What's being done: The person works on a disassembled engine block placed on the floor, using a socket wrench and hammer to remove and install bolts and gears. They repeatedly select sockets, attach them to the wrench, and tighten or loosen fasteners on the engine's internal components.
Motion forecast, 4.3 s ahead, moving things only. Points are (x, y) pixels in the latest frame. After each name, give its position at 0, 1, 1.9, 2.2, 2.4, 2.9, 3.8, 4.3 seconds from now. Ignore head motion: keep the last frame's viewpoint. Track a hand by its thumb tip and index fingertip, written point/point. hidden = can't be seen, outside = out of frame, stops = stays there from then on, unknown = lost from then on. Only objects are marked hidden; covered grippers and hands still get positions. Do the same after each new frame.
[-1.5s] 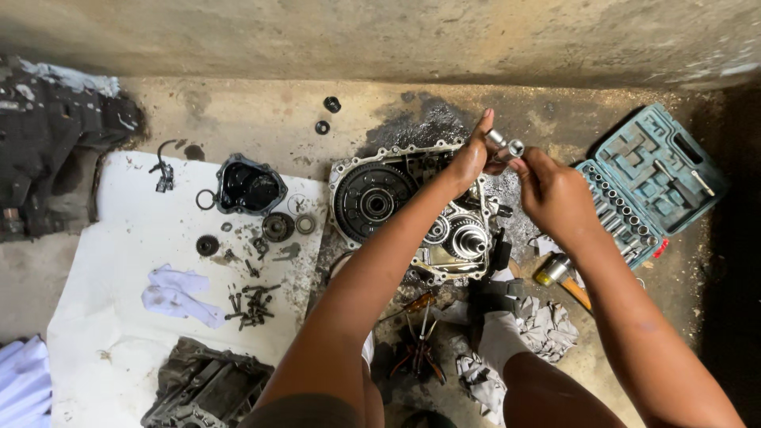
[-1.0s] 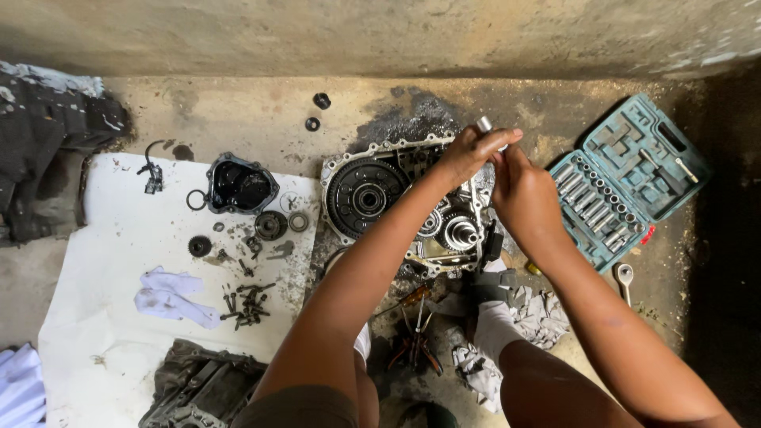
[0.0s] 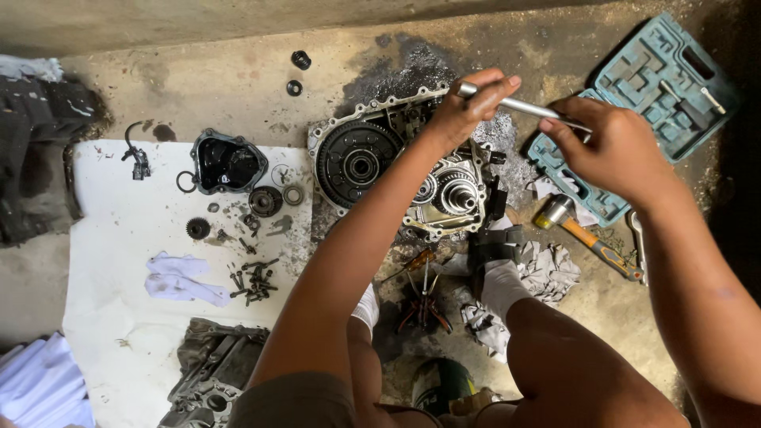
long steel sliding T-handle socket wrench: (523, 107) (522, 99) (521, 104) (517, 103) (508, 99) (508, 86) (512, 67) (513, 43)
open engine casing with gears: (402, 164) (402, 164) (402, 164) (402, 164) (402, 164) (402, 164) (400, 157) (410, 136)
left hand: (521, 81)/(505, 104) (475, 82)/(466, 107) (450, 90)/(453, 112) (442, 93)/(441, 111) (432, 90)/(433, 113) (419, 86)/(423, 116) (453, 30)/(454, 51) outside/(453, 16)

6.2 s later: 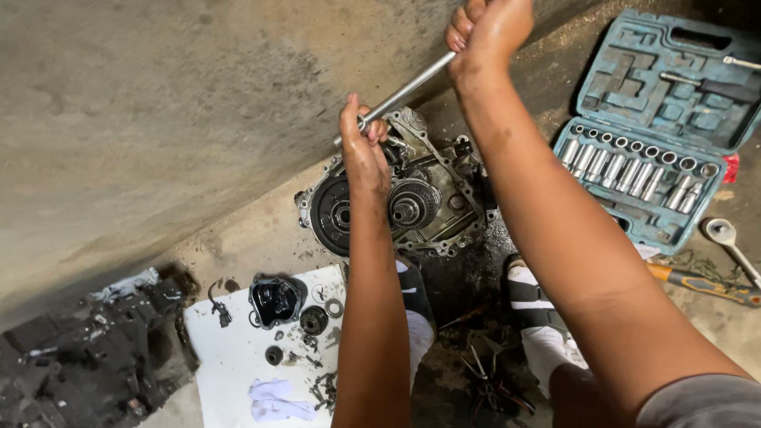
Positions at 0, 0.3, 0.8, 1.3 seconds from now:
long steel sliding T-handle socket wrench: (416, 83) (420, 83) (404, 94) (420, 66)
left hand: (353, 100)/(367, 123) (353, 108)/(367, 129) (352, 118)/(368, 136) (326, 95)/(333, 115)

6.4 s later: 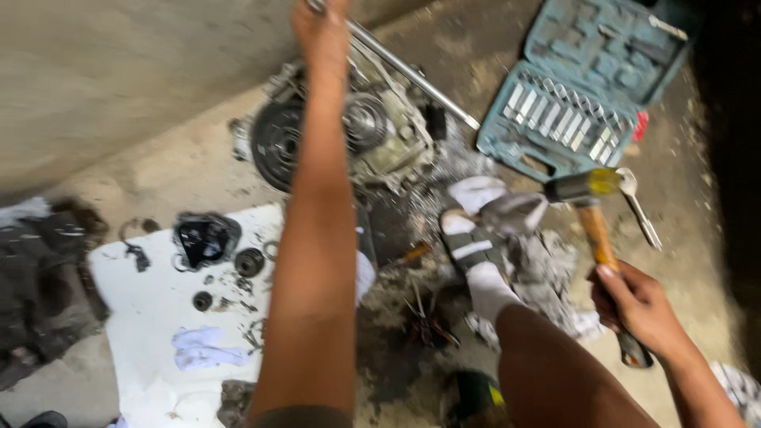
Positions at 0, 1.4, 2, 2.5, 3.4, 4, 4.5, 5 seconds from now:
long steel sliding T-handle socket wrench: (398, 64) (426, 38) (432, 37) (416, 57) (387, 35) (384, 9) outside outside
hammer with orange handle and yellow face: (601, 247) outside outside (598, 155) (559, 271) stops
stained white rag strip: (497, 202) (524, 103) stops
left hand: outside outside outside outside outside/(347, 2) outside outside outside
right hand: (604, 269)/(594, 284) outside/(512, 12) outside (598, 189)/(615, 187) (417, 54)/(428, 41) unknown

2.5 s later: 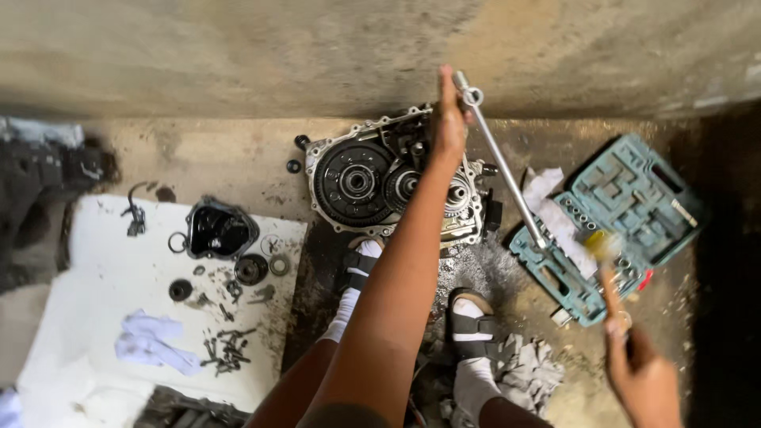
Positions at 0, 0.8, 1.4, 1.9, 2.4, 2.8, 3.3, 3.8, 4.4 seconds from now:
long steel sliding T-handle socket wrench: (501, 162) (487, 137) (493, 118) (497, 102) (505, 111) (502, 142) (339, 214) (353, 208) (470, 134)
hammer with orange handle and yellow face: (611, 295) (552, 387) (552, 387) (552, 387) (552, 387) (552, 387) (552, 387) hidden hidden
left hand: (439, 61)/(474, 96) (473, 68)/(467, 100) (480, 86)/(470, 81) (469, 68)/(468, 98) (473, 73)/(465, 90) (452, 80)/(438, 112) (266, 163)/(276, 185) (329, 143)/(329, 144) (429, 84)/(416, 118)
right hand: (608, 326)/(619, 328) (505, 161)/(518, 155) unknown

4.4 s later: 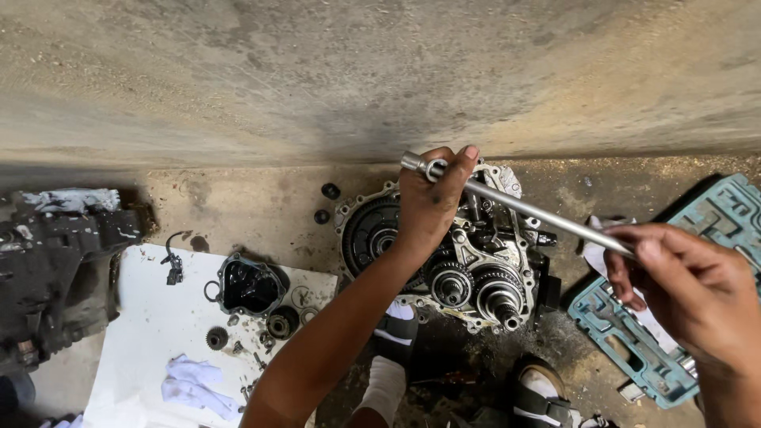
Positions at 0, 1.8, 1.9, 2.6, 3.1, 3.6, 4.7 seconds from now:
long steel sliding T-handle socket wrench: (523, 207) hidden hidden (574, 166) (573, 176) (560, 175) (526, 181)
hammer with orange handle and yellow face: hidden outside outside (692, 241) (679, 398) (498, 215) outside
right hand: (643, 251)/(610, 234) outside outside (734, 298)/(737, 258) (645, 267)/(646, 207) (566, 225)/(580, 171) (578, 217)/(599, 187)

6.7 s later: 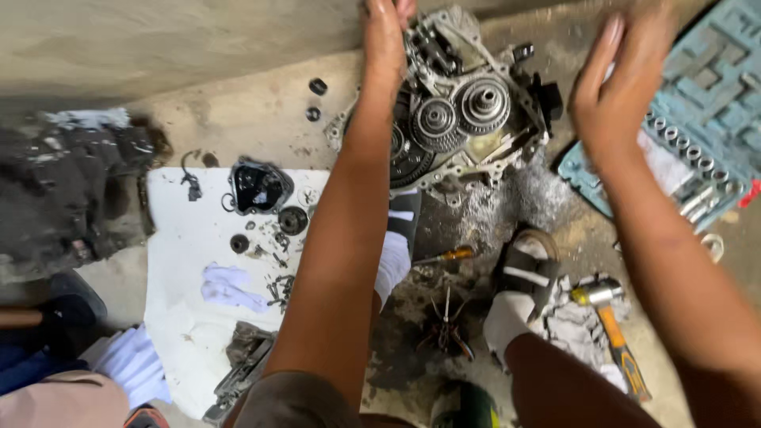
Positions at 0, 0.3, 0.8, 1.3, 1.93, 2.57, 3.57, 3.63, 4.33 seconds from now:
long steel sliding T-handle socket wrench: hidden outside outside (487, 16) outside outside outside outside (448, 53)
open engine casing with gears: (440, 117) (434, 111) (437, 108) (416, 121) (417, 109) stops
left hand: outside/(395, 1) outside outside outside outside outside outside outside outside/(412, 21)
right hand: (587, 35)/(588, 26) (500, 85)/(527, 56) (498, 82)/(529, 62) (484, 121)/(513, 131) (606, 29)/(624, 14) outside unknown

